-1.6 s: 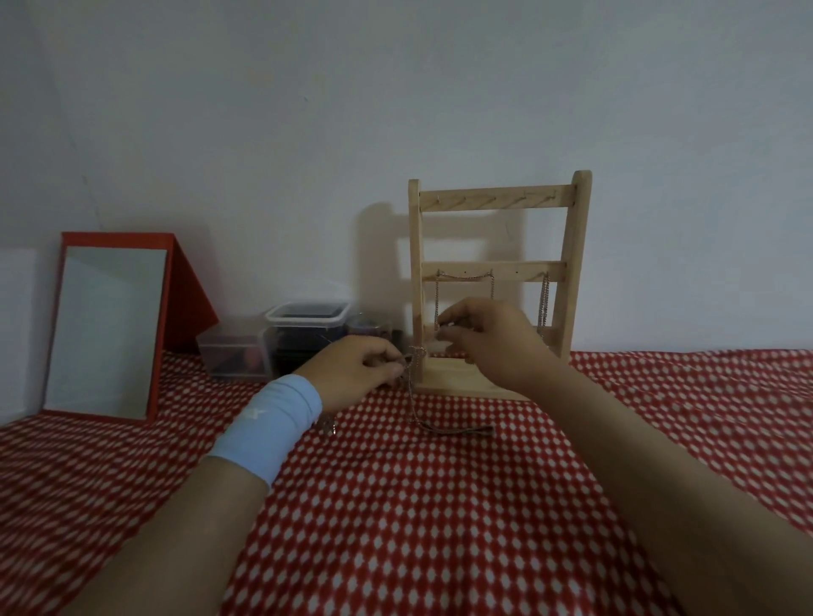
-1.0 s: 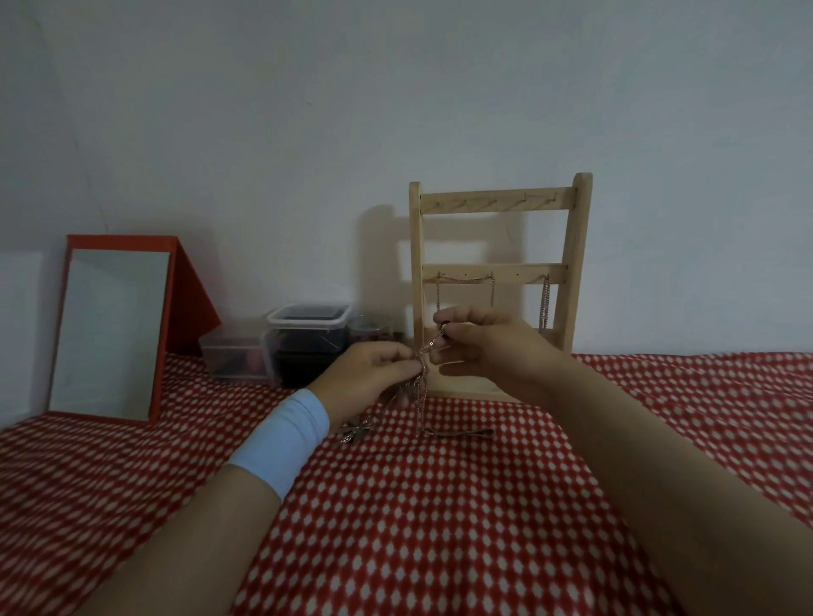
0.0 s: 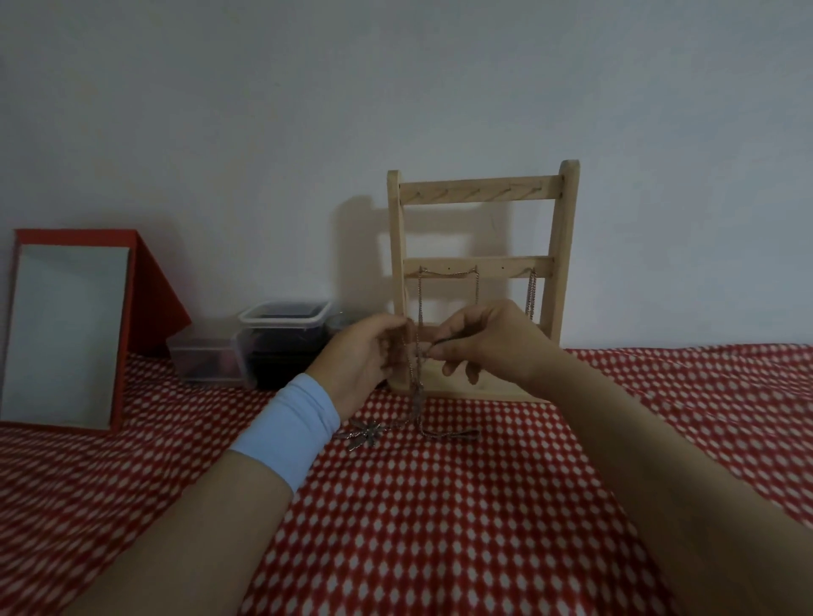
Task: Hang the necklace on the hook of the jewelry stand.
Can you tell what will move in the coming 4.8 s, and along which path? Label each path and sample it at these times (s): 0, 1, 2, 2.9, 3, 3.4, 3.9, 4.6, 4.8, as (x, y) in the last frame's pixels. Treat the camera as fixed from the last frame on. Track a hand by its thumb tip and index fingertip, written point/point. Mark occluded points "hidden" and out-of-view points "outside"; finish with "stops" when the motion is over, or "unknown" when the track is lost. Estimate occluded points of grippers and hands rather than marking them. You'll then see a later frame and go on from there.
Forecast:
tangled silver chain necklace with pendants: (415, 399) (401, 394) (417, 407) (451, 433) (443, 434) (437, 413) (421, 402) (432, 408) (435, 413)
left hand: (405, 319)/(419, 332) (383, 303)/(389, 309) (405, 367)/(416, 372) (430, 447)/(426, 440) (403, 447)/(409, 441) (436, 401)/(436, 392) (418, 365)/(433, 384) (413, 377)/(422, 362) (407, 368)/(416, 381)
right hand: (434, 353)/(434, 345) (456, 383)/(452, 386) (462, 344)/(465, 351) (469, 441)/(472, 426) (456, 434)/(458, 428) (436, 381)/(433, 379) (448, 385)/(442, 393) (418, 352)/(405, 381) (420, 374)/(421, 397)

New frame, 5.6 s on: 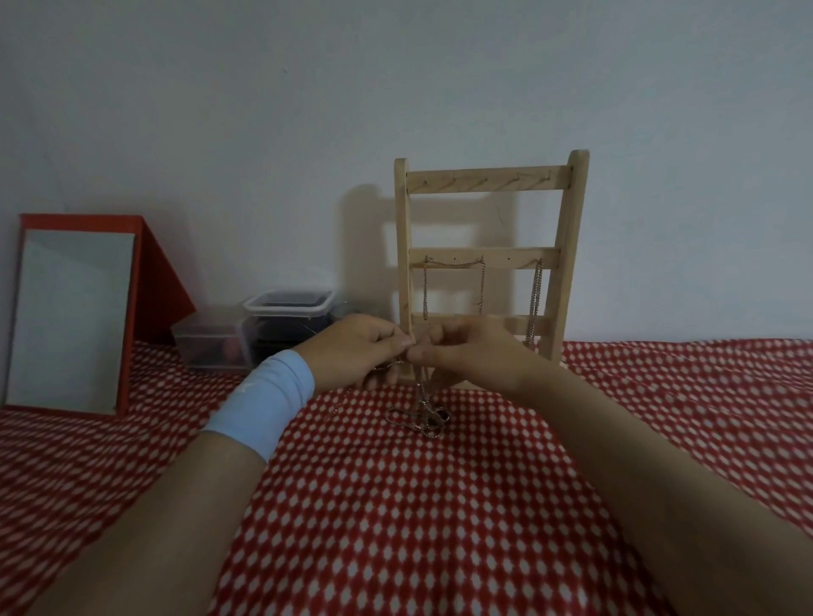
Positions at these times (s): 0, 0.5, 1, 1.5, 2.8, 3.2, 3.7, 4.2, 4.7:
tangled silver chain necklace with pendants: (424, 401) (409, 410) (419, 398) (438, 383) (440, 356) (387, 383) (411, 377) (425, 386) (406, 367)
left hand: (411, 334)/(414, 362) (407, 337)/(407, 364) (394, 296)/(397, 326) (357, 360)/(343, 383) (371, 291)/(387, 310) (386, 286)/(396, 307) (324, 323)/(329, 346) (434, 410)/(448, 392) (400, 333)/(410, 352)
right hand: (411, 351)/(415, 358) (421, 345)/(427, 364) (426, 330)/(417, 356) (441, 379)/(449, 403) (448, 379)/(453, 396) (427, 386)/(404, 356) (429, 376)/(421, 403) (422, 372)/(418, 389) (446, 402)/(425, 410)

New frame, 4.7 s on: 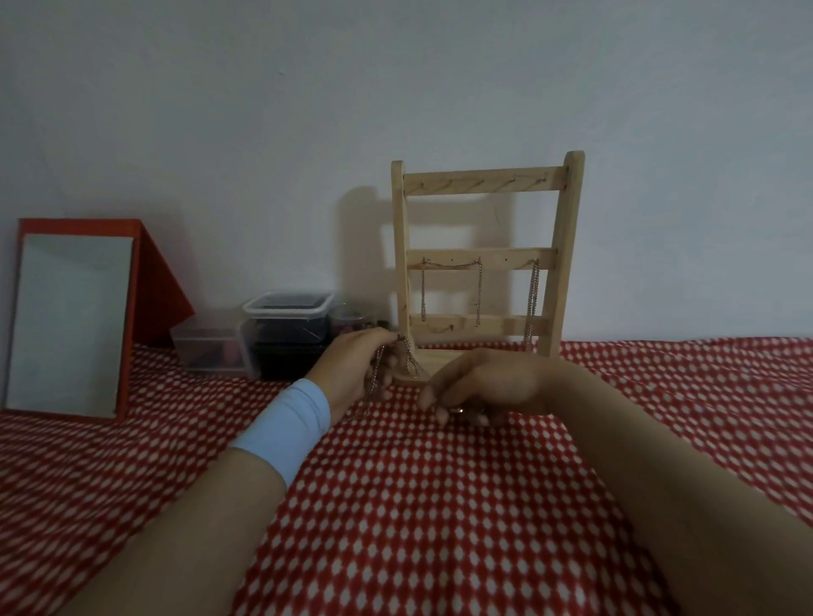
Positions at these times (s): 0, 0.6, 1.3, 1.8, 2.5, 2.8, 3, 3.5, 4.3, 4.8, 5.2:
tangled silver chain necklace with pendants: (404, 368) (396, 364) (396, 359) (402, 346) (410, 398) stops
left hand: (398, 334)/(408, 353) (413, 316)/(416, 347) (386, 300)/(406, 340) (374, 301)/(391, 323) (412, 363)/(421, 350) (407, 361)/(415, 355) (411, 359)/(417, 356) (406, 353)/(412, 352) (418, 358)/(423, 357) (405, 348)/(415, 355) (408, 349)/(416, 352)
right hand: (444, 403)/(424, 411) (452, 403)/(458, 416) (418, 362)/(410, 359) (423, 328)/(427, 351) (420, 360)/(426, 382) (431, 354)/(428, 363) (435, 364)/(427, 359) (422, 362)/(418, 361) (423, 349)/(419, 362) (425, 361)/(412, 362) (422, 361)/(418, 370)

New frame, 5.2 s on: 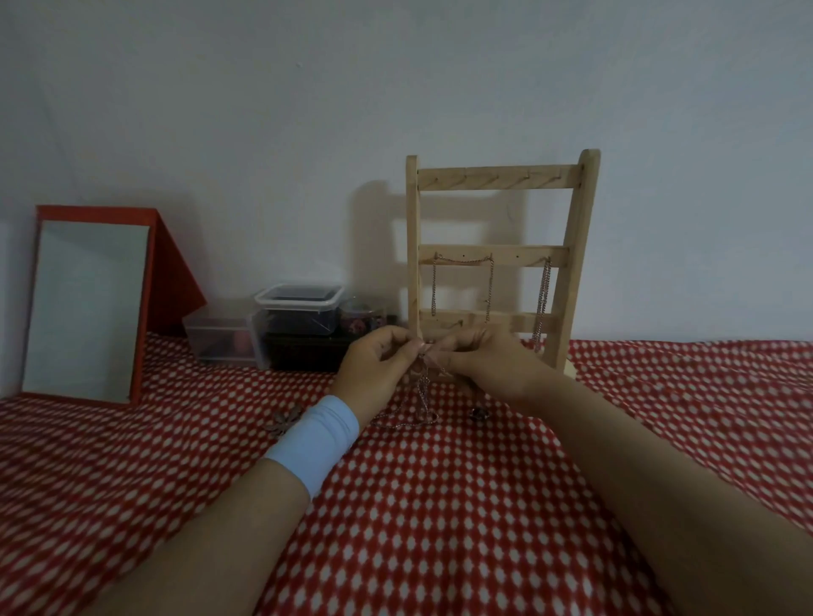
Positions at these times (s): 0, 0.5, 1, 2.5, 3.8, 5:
tangled silver chain necklace with pendants: (423, 389) (429, 390) (426, 386) (431, 364) (417, 379) (432, 393)
left hand: (418, 343)/(426, 346) (426, 353)/(429, 351) (412, 357)/(416, 375) (389, 329)/(372, 355) (421, 338)/(437, 345) (427, 348)/(431, 354)
right hand: (433, 355)/(427, 364) (436, 344)/(438, 361) (431, 334)/(436, 360) (443, 330)/(458, 364) (435, 329)/(424, 347) (448, 348)/(440, 357)

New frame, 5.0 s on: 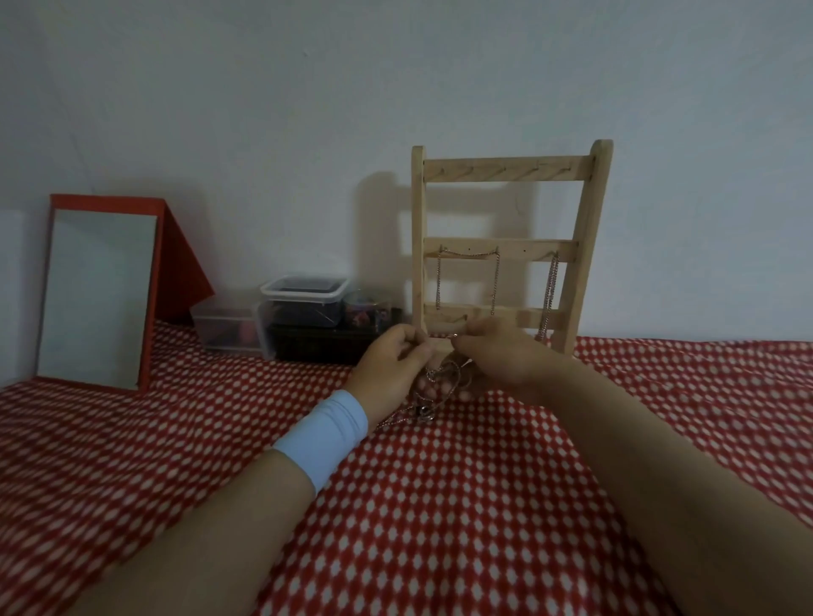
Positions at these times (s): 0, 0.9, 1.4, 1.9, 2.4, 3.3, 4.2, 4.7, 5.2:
tangled silver chain necklace with pendants: (434, 387) (402, 397) (401, 396) (412, 396) (410, 397) (412, 403) (416, 371) (410, 356) (436, 368)
left hand: (430, 342)/(434, 348) (411, 335)/(423, 358) (405, 340)/(416, 346) (422, 361)/(423, 349) (411, 353)/(411, 343) (419, 351)/(422, 362) (380, 314)/(395, 315) (376, 279)/(382, 294) (406, 304)/(412, 310)
right hand: (451, 343)/(444, 351) (445, 383)/(443, 365) (439, 345)/(431, 357) (428, 344)/(427, 346) (417, 344)/(421, 347) (428, 328)/(434, 355) (430, 298)/(435, 315) (465, 243)/(468, 264) (428, 336)/(450, 357)

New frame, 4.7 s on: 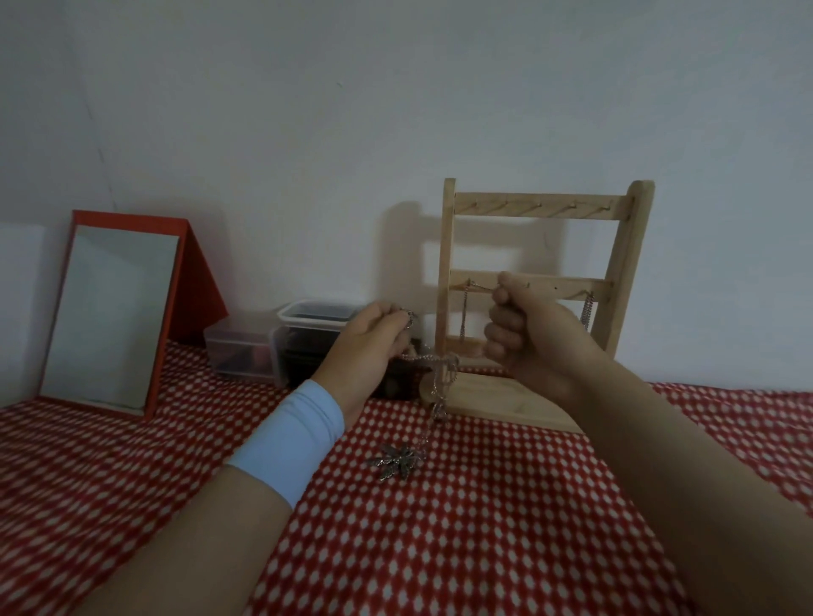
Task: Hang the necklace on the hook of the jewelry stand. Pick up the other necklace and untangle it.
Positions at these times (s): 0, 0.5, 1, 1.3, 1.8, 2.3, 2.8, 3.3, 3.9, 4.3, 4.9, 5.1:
tangled silver chain necklace with pendants: (436, 396) (464, 410) (487, 448) (437, 441) (427, 442) (419, 439) (418, 407) (415, 420) (416, 434) (424, 408) (432, 422) (420, 429)
left hand: (402, 312)/(409, 328) (434, 341)/(441, 348) (450, 451)/(447, 448) (434, 430)/(428, 440) (310, 425)/(306, 420) (404, 430)/(404, 436) (391, 397)/(400, 414) (398, 394)/(411, 406) (409, 394)/(411, 420) (399, 377)/(380, 414) (377, 386)/(368, 416) (388, 403)/(395, 393)
right hand: (497, 279)/(501, 302) (455, 375)/(478, 399) (492, 404)/(500, 401) (454, 463)/(441, 449) (480, 426)/(473, 429) (434, 445)/(428, 434) (449, 357)/(457, 398) (438, 377)/(441, 398) (422, 408)/(420, 411) (425, 378)/(437, 398) (432, 407)/(422, 398) (437, 416)/(406, 393)

